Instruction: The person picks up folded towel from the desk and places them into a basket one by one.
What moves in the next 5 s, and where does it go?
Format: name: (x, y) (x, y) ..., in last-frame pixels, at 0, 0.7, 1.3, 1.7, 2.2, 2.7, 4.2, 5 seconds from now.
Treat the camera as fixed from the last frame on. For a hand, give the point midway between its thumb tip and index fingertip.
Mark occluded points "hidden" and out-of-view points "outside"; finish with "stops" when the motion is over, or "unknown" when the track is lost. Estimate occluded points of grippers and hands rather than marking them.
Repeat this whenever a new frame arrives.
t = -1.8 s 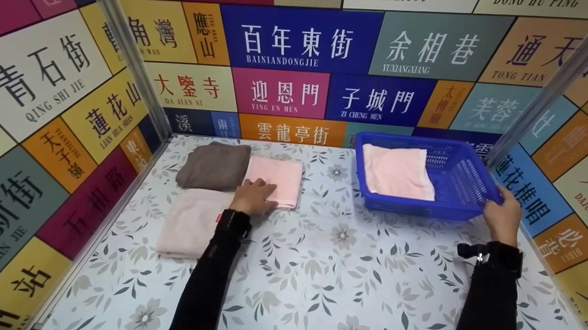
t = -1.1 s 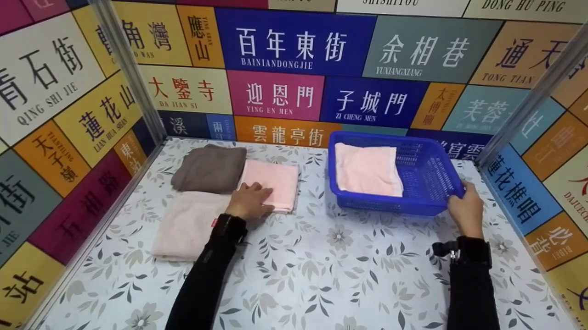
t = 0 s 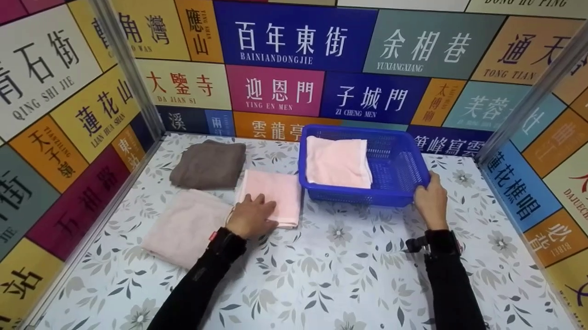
folded pink towel: (270, 198) (272, 223) (292, 231) (322, 235) (329, 237) stops
left hand: (282, 210) (284, 238) (305, 245) (334, 247) (335, 241) (318, 236) stops
right hand: (433, 174) (433, 173) (433, 173) (433, 173) (433, 173) (431, 173) (425, 194) (351, 224)

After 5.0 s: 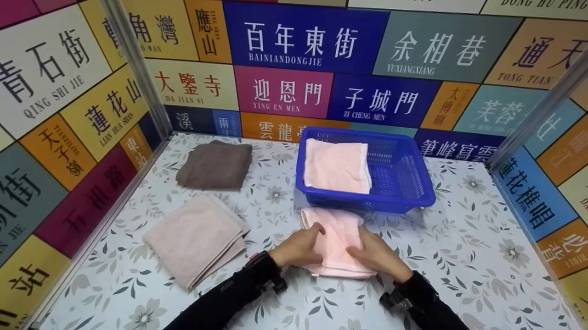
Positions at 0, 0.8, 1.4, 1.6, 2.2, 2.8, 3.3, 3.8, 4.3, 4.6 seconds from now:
folded pink towel: (338, 242) (350, 230) (368, 208) (384, 182) (394, 166) (390, 176) (389, 174) (388, 173) (389, 169) (390, 176)
left hand: (327, 242) (340, 235) (358, 209) (371, 190) (391, 178) (391, 179) (392, 181) (391, 182) (392, 175) (385, 179)
right hand: (358, 229) (370, 223) (392, 203) (408, 182) (424, 163) (407, 178) (400, 186) (401, 180) (399, 172) (397, 186)

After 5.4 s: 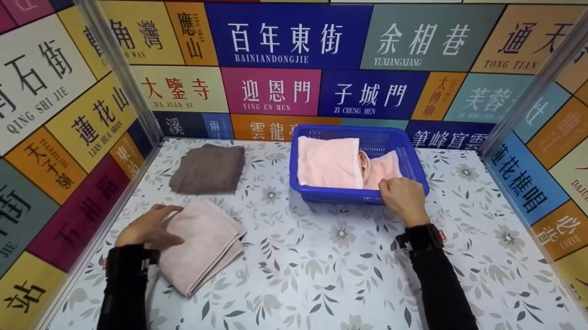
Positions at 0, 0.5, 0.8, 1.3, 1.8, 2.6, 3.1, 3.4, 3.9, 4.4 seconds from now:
folded pale beige towel: (194, 245) (244, 243) (272, 235) (314, 245) (318, 246) (315, 246) (314, 247) (316, 246) (323, 221) (360, 176)
left hand: (194, 219) (234, 219) (253, 213) (295, 225) (300, 229) (300, 230) (301, 229) (302, 227) (308, 205) (340, 167)
right hand: (393, 183) (392, 183) (392, 182) (394, 182) (391, 182) (334, 226) (331, 226) (332, 223) (344, 198) (381, 159)

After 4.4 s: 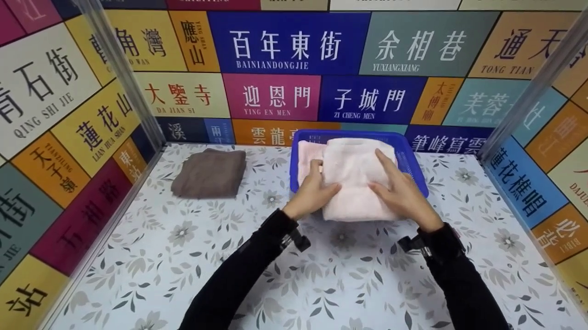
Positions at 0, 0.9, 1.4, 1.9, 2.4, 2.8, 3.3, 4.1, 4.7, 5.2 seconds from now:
folded pale beige towel: (359, 180) (382, 161) (382, 164) (376, 164) (377, 162) (380, 157) (389, 166) stops
folded brown towel: (210, 173) (210, 173) (210, 173) (210, 173) (210, 173) (210, 173) (210, 173) (235, 174) (252, 174) (256, 192)
left hand: (340, 170) (383, 173) (384, 176) (382, 177) (384, 172) (382, 166) (379, 165) unknown
right hand: (380, 162) (400, 155) (396, 168) (392, 167) (393, 165) (390, 163) (388, 183) stops

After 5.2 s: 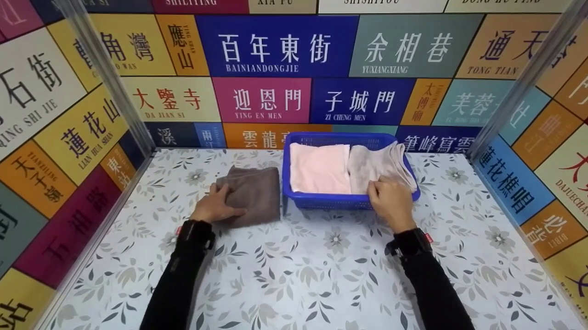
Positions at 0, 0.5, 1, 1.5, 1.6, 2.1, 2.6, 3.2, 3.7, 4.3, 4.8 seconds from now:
folded brown towel: (248, 196) (251, 236) (281, 246) (313, 248) (312, 249) (312, 249) (313, 249) (318, 238) (344, 193) (373, 164) (370, 167)
left hand: (244, 192) (250, 234) (275, 235) (303, 243) (300, 245) (303, 245) (306, 246) (311, 238) (336, 196) (367, 166) (365, 171)
right hand: (381, 185) (380, 186) (380, 186) (373, 185) (367, 194) (334, 228) (332, 228) (340, 216) (368, 176) (397, 147) (392, 159)

